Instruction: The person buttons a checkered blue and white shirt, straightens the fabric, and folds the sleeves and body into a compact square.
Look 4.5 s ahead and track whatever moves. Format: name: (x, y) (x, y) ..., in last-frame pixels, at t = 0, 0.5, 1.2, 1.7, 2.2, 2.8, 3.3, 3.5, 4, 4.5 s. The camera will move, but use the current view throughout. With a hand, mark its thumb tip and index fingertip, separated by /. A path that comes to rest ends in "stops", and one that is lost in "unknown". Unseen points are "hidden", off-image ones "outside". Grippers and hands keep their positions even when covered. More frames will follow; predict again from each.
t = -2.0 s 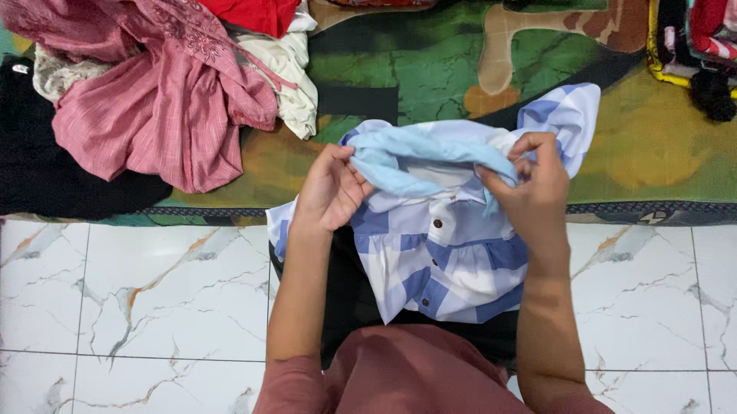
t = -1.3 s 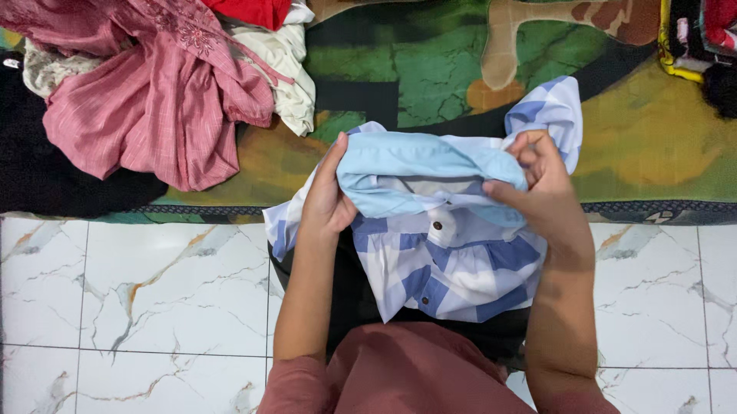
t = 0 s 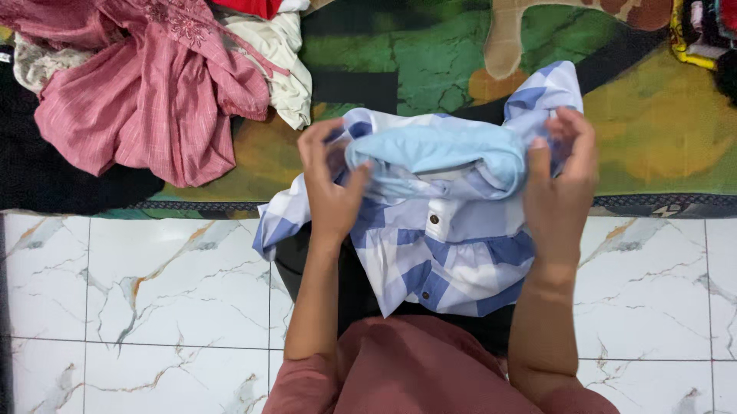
blue and white checkered shirt: (435, 216) (436, 210) (431, 183) (541, 109) outside (490, 116) (482, 122) (476, 130) (469, 138) (464, 139)
left hand: (369, 160)/(342, 122) (342, 124)/(338, 117) (337, 127)/(334, 99) outside outside (271, 69)/(236, 40) (360, 196)/(318, 188) (346, 198)/(311, 190) (338, 235)/(346, 226) (304, 247)/(331, 239)
right hand: (538, 145)/(556, 116) (531, 117)/(540, 119) (553, 87)/(564, 66) outside (686, 293)/outside (430, 278)/(424, 245) (405, 225)/(415, 171) (552, 183)/(582, 141) (612, 203)/(631, 204) (450, 194)/(441, 177)

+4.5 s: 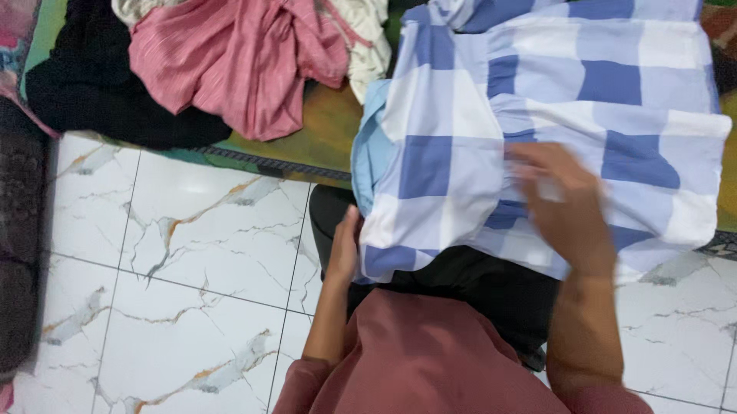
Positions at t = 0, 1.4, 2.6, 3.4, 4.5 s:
blue and white checkered shirt: (536, 132) (483, 129) (521, 159) (526, 162) (506, 172)
left hand: (355, 209)/(377, 208) (317, 171)/(299, 160) (449, 100)/(437, 58) (461, 53)/(442, 36) (357, 256)/(361, 255)
right hand: (526, 173)/(522, 156) (377, 127)/(359, 86) (664, 70)/(695, 51) (728, 48)/(721, 71) (601, 295)/(607, 288)

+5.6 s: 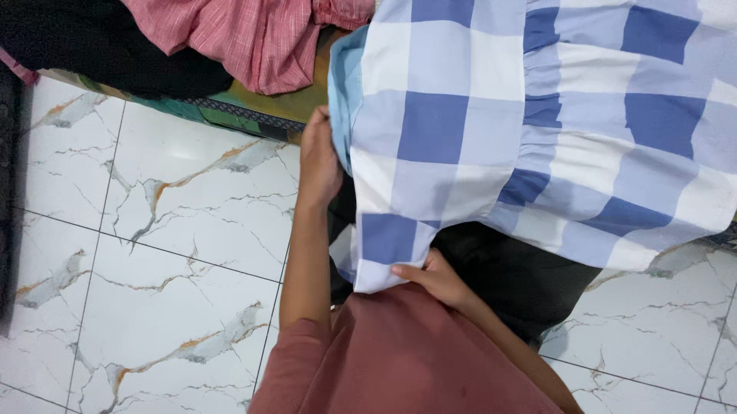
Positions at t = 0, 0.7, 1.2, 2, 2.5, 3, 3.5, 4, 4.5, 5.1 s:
left hand: (331, 117)/(341, 114) (353, 149)/(336, 147) (355, 164)/(338, 162) (334, 167)/(343, 163) (331, 157)/(338, 157) (328, 153)/(342, 157) (353, 160)/(339, 152) (339, 146)/(336, 144) (338, 60)/(351, 92) (344, 69)/(323, 51)
right hand: (394, 269)/(387, 259) (409, 240)/(404, 225) (337, 83)/(359, 96) (363, 85)/(382, 81) (360, 183)/(364, 180) (357, 195)/(365, 191) (395, 147)/(388, 140) (351, 49)/(363, 69) (369, 46)/(365, 55) (390, 64)/(394, 32)

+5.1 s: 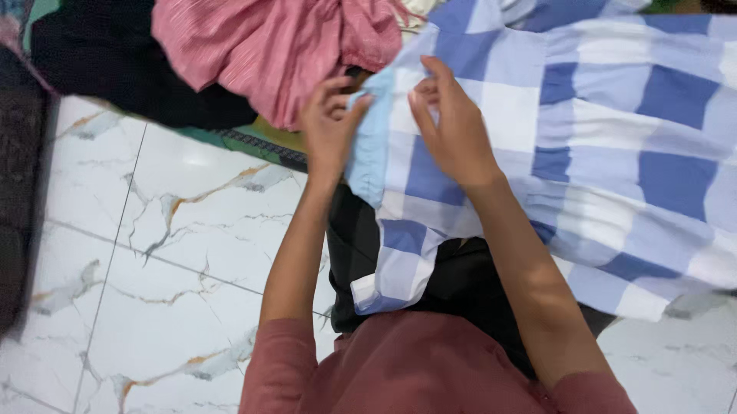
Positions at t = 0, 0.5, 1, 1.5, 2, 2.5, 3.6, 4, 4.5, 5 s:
blue and white checkered shirt: (558, 149) (568, 178) (559, 171) (567, 195) (579, 148) (592, 144) (578, 153) (582, 159) (578, 162) (567, 143)
left hand: (368, 100)/(348, 81) (492, 175)/(485, 112) (409, 245)/(386, 225) (369, 262)/(375, 256) (389, 75)/(413, 74) (542, 211)/(549, 150) (508, 218)/(562, 206) (569, 236)/(597, 185) (470, 247)/(465, 193) (426, 198)/(420, 161)
right hand: (415, 101)/(420, 71) (664, 220)/(710, 182) (629, 295)/(644, 299) outside outside (538, 204)/(558, 154) (707, 270)/(709, 285) (547, 240)/(591, 191) (685, 198)/(719, 185) (450, 97)/(462, 114)

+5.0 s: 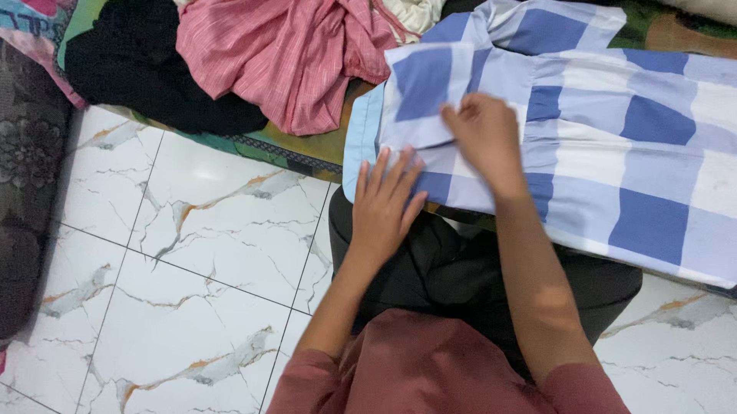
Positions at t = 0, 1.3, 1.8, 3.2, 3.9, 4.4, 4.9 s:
blue and white checkered shirt: (553, 144) (562, 157) (573, 162) (567, 175) (560, 188) (572, 196) (557, 213)
left hand: (423, 199)/(416, 164) (400, 187)/(423, 185) (402, 194)/(410, 211) (451, 229)/(482, 195) (530, 177)/(535, 102) (506, 72)/(492, 55) (438, 223)/(436, 214)
right hand: (442, 105)/(455, 121) (637, 189)/(683, 171) (487, 139)/(497, 134) (729, 262)/outside (717, 151)/(735, 119) outside (732, 284)/outside

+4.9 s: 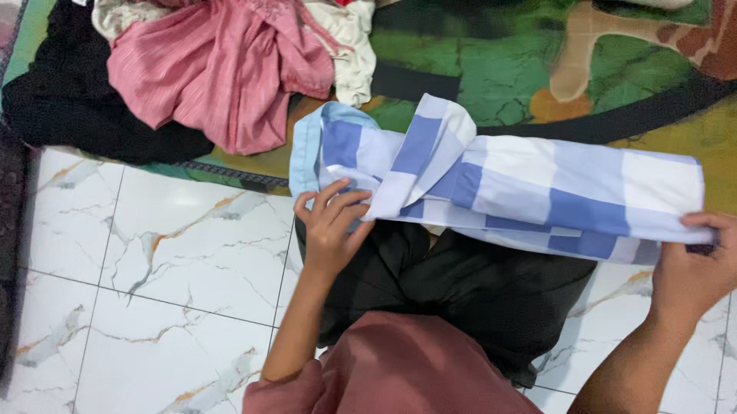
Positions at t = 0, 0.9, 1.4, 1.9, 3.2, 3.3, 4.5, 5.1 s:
left hand: (374, 221)/(367, 213) (349, 163)/(337, 120) (355, 151)/(361, 137) (429, 199)/(417, 131) (356, 221)/(349, 228) (380, 249)/(370, 254) (338, 169)/(327, 141) (324, 173)/(353, 155)
right hand: (666, 231)/(679, 227) (444, 142)/(464, 142) (418, 263)/(413, 238) (485, 194)/(505, 149) (618, 241)/(614, 223) (495, 273)/(485, 256) (397, 332)/(400, 287) (402, 307)/(397, 294)

